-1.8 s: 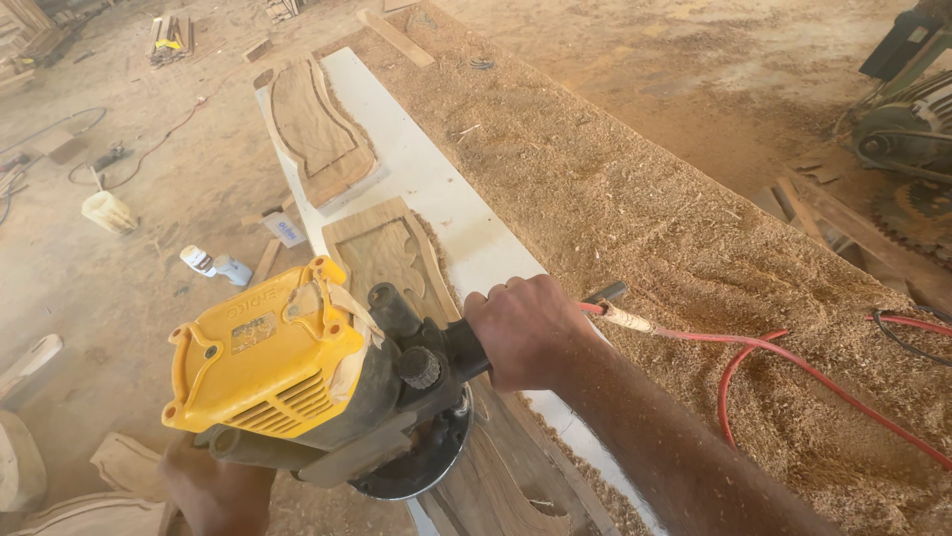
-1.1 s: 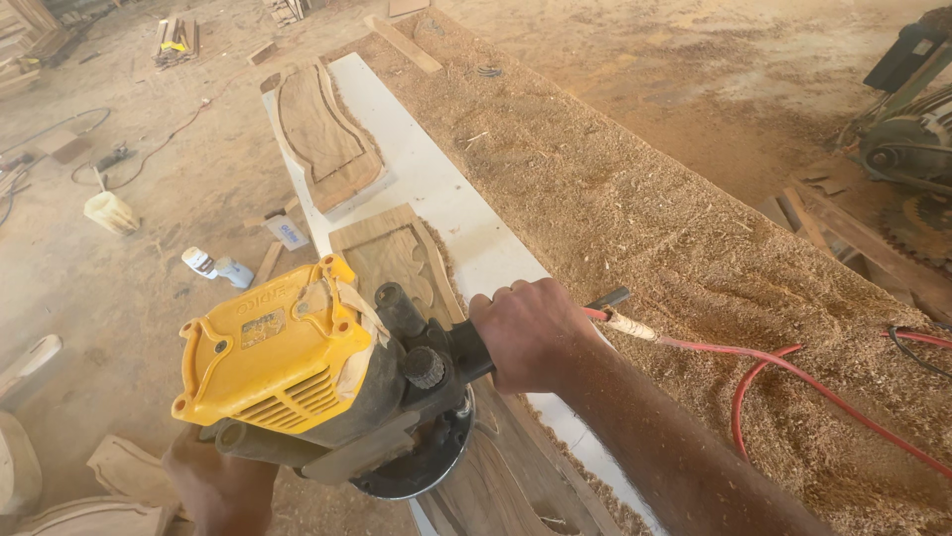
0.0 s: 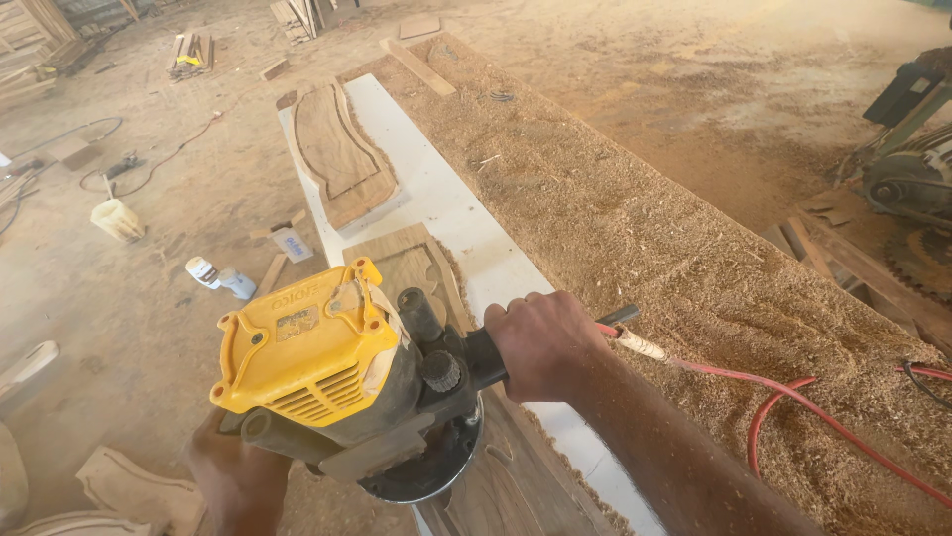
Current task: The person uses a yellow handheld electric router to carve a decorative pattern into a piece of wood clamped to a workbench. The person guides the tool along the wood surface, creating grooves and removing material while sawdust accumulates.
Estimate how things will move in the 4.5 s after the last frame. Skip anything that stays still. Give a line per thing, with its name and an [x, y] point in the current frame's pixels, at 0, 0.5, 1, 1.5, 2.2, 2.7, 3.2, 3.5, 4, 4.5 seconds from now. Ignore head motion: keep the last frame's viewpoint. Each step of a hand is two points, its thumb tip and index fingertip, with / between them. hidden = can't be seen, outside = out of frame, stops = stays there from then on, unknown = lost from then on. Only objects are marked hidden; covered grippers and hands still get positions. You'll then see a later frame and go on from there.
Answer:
yellow and black electric router: [361, 384] [367, 378] [379, 373] [384, 368] [395, 364] [402, 358] [416, 364] [438, 361] [435, 362] [434, 328]
left hand: [290, 399]/[273, 392] [294, 390]/[281, 391] [300, 386]/[286, 382] [298, 385]/[295, 388] [304, 377]/[299, 370] [309, 373]/[309, 372] [318, 374]/[314, 373] [336, 374]/[338, 383] [320, 393]/[322, 410] [318, 352]/[321, 365]
right hand: [524, 376]/[517, 341] [527, 374]/[521, 334] [532, 365]/[527, 333] [537, 363]/[532, 328] [540, 358]/[534, 323] [542, 354]/[537, 321] [553, 353]/[547, 324] [568, 347]/[562, 325] [577, 359]/[573, 330] [560, 332]/[560, 302]

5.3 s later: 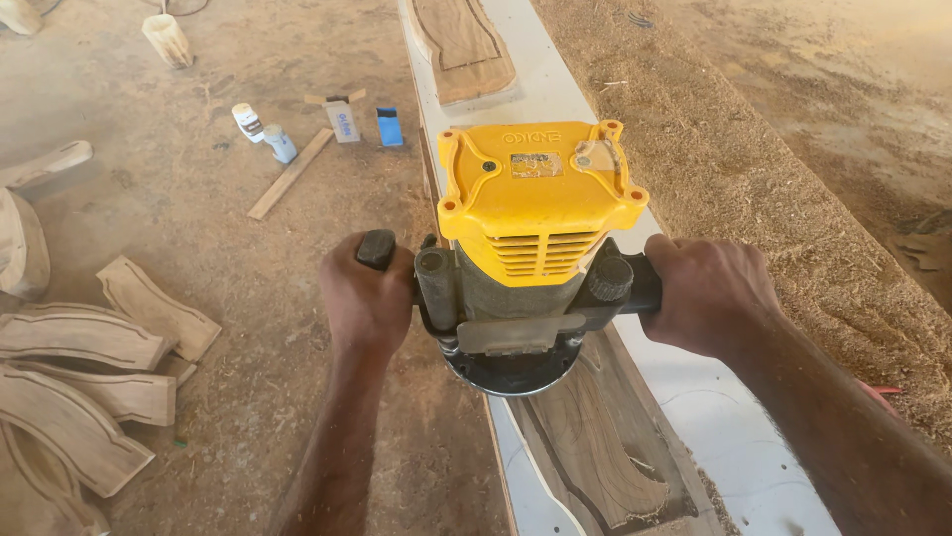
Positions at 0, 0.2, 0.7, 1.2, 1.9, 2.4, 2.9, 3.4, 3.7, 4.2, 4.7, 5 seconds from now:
yellow and black electric router: [524, 268] [524, 272] [523, 308] [497, 283] [490, 280] [489, 274] [489, 267] [500, 267] [504, 298] [530, 334] [536, 341] [544, 342]
left hand: [395, 253]/[392, 269] [394, 257]/[390, 276] [388, 297]/[388, 317] [383, 269]/[377, 281] [393, 267]/[383, 280] [389, 261]/[382, 265] [388, 260]/[384, 259] [393, 247]/[388, 254] [387, 279]/[383, 296] [396, 314]/[394, 329] [391, 332]/[386, 351] [392, 337]/[387, 360]
right hand: [654, 309]/[669, 281] [655, 311]/[669, 285] [665, 347]/[673, 314] [650, 331]/[653, 299] [645, 326]/[645, 291] [640, 313]/[643, 285] [640, 313]/[642, 281] [636, 303]/[641, 276] [643, 333]/[644, 302] [667, 369]/[676, 337] [673, 376]/[685, 339] [681, 381]/[690, 338]

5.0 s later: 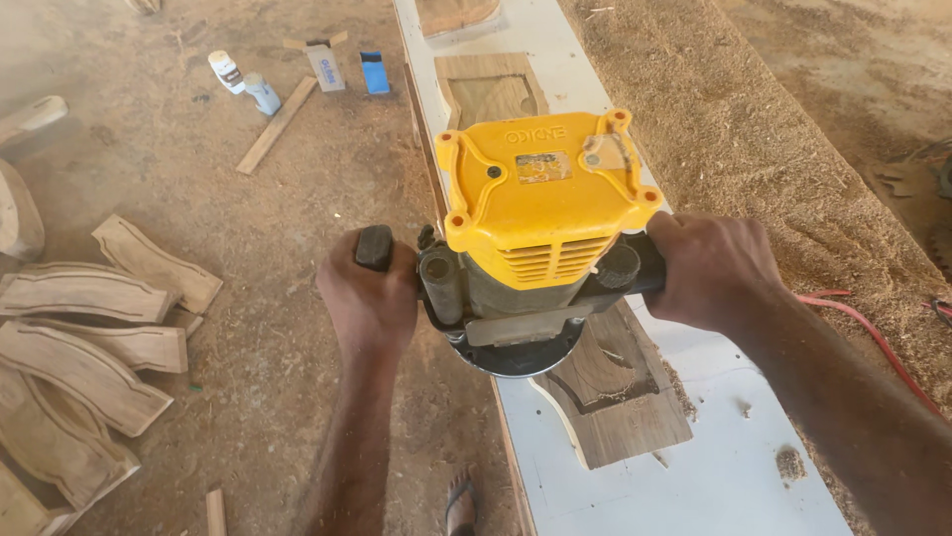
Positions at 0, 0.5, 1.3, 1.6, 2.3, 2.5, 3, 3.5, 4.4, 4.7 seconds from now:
yellow and black electric router: [533, 253] [555, 248] [586, 249] [589, 249] [595, 248] [595, 244] [589, 236] [590, 232] [547, 227] [547, 227]
left hand: [395, 247]/[391, 268] [397, 259]/[400, 275] [429, 305]/[427, 315] [437, 315]/[435, 324] [459, 322]/[444, 324] [459, 319]/[447, 326] [432, 296]/[430, 303] [422, 274]/[416, 282] [409, 249]/[402, 252] [407, 255]/[400, 258]
right hand: [657, 289]/[667, 250] [677, 275]/[687, 272] [652, 257]/[623, 196] [645, 246]/[620, 177] [655, 232]/[629, 173] [652, 231]/[625, 173] [646, 232]/[617, 180] [682, 263]/[698, 239] [662, 285]/[678, 254] [660, 285]/[677, 254]

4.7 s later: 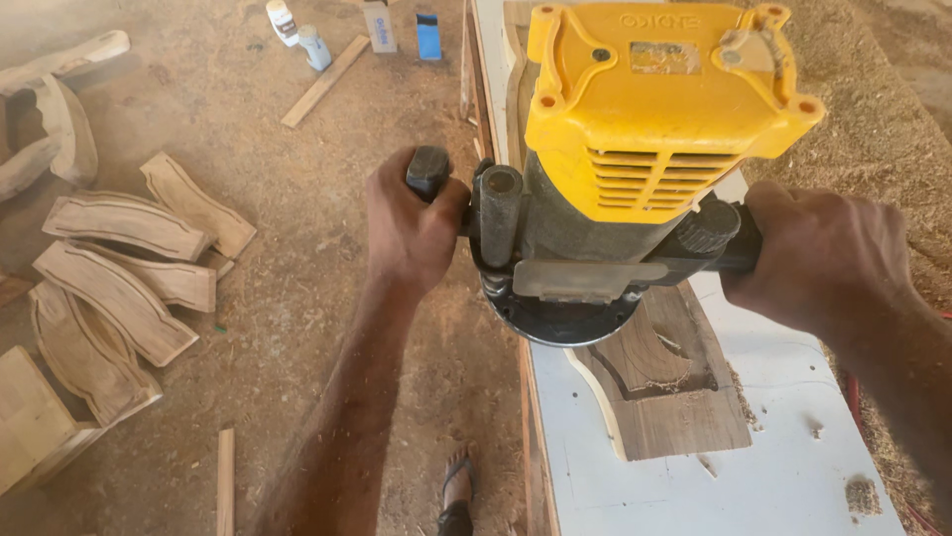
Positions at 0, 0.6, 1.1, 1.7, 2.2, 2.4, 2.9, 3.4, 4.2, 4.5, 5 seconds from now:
yellow and black electric router: [617, 182] [648, 192] [675, 190] [683, 198] [668, 205] [655, 204] [645, 205] [622, 201] [565, 243] [539, 245] [521, 268]
left hand: [452, 190]/[444, 193] [456, 215]/[449, 221] [475, 230]/[470, 238] [482, 237]/[474, 239] [463, 229]/[455, 231] [462, 220]/[451, 225] [454, 209]/[446, 216] [444, 205]/[438, 209] [424, 233]/[421, 236] [419, 237]/[415, 237] [416, 265]/[408, 269]
right hand: [736, 271]/[765, 238] [755, 244]/[781, 236] [740, 212]/[736, 165] [737, 214]/[735, 177] [747, 228]/[746, 198] [754, 238]/[754, 211] [750, 261]/[752, 245] [720, 271]/[724, 245] [684, 289]/[695, 250] [672, 294]/[680, 259] [666, 309]/[671, 269]

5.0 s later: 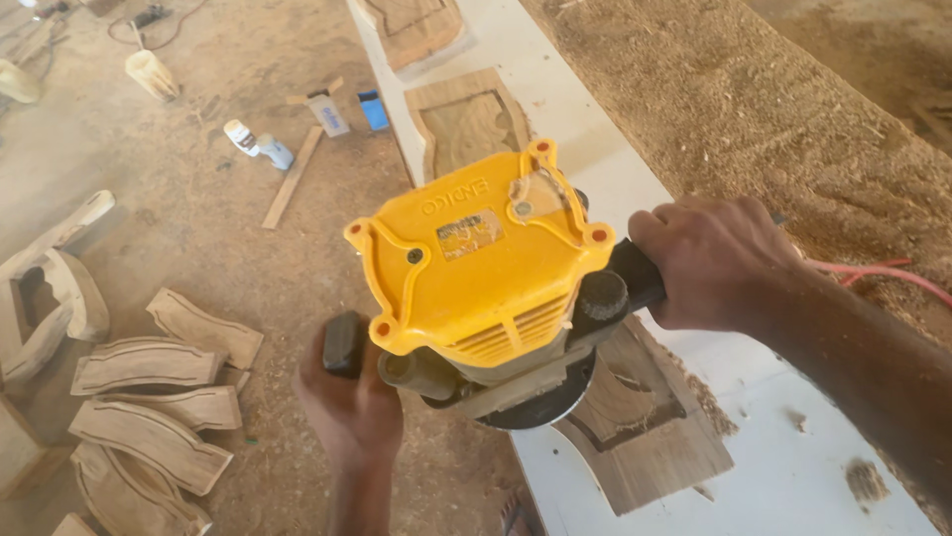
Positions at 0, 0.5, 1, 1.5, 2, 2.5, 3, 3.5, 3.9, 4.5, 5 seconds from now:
yellow and black electric router: [494, 298] [545, 284] [570, 259] [601, 261] [613, 261] [618, 268] [619, 274] [616, 268] [623, 264] [603, 229] [651, 222]
left hand: [381, 328]/[377, 334] [402, 332]/[400, 331] [413, 297]/[410, 296] [431, 263]/[424, 277] [436, 258]/[430, 274] [434, 250]/[423, 267] [441, 244]/[430, 264] [450, 238]/[444, 247] [467, 209]/[464, 212] [432, 239]/[421, 256] [434, 254]/[424, 268]
right hand: [661, 294]/[652, 250] [704, 284]/[699, 265] [722, 262]/[732, 250] [740, 290]/[744, 261] [757, 302]/[775, 291] [775, 326]/[818, 328] [772, 361]/[826, 380] [759, 376]/[807, 397] [761, 430]/[826, 444] [758, 310]/[793, 299] [797, 283]/[826, 233]

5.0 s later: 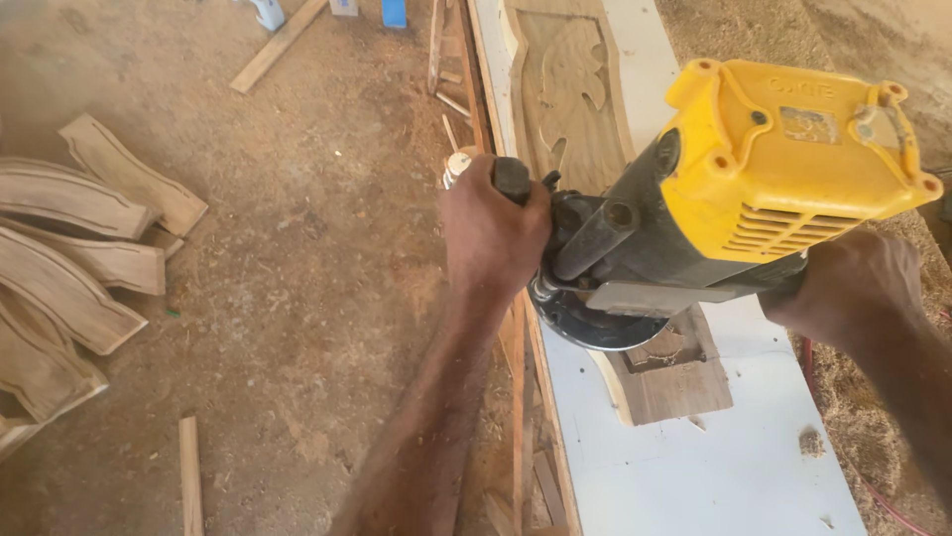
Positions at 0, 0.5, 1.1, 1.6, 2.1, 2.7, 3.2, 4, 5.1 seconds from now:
yellow and black electric router: [707, 216] [679, 205] [662, 194] [652, 191] [636, 188] [656, 186] [688, 190] [697, 184] [652, 183]
left hand: [531, 182]/[512, 192] [523, 181]/[506, 182] [515, 181]/[502, 189] [507, 174]/[491, 185] [497, 174]/[494, 185] [512, 174]/[502, 182] [535, 168]/[514, 168] [545, 164]/[525, 168] [505, 165]/[496, 168]
right hand: [775, 299]/[811, 267] [753, 274]/[773, 257] [740, 255]/[751, 231] [733, 251]/[751, 236] [720, 250]/[743, 236] [736, 246]/[750, 230] [759, 258]/[789, 239] [770, 265]/[796, 239] [729, 272]/[753, 247]

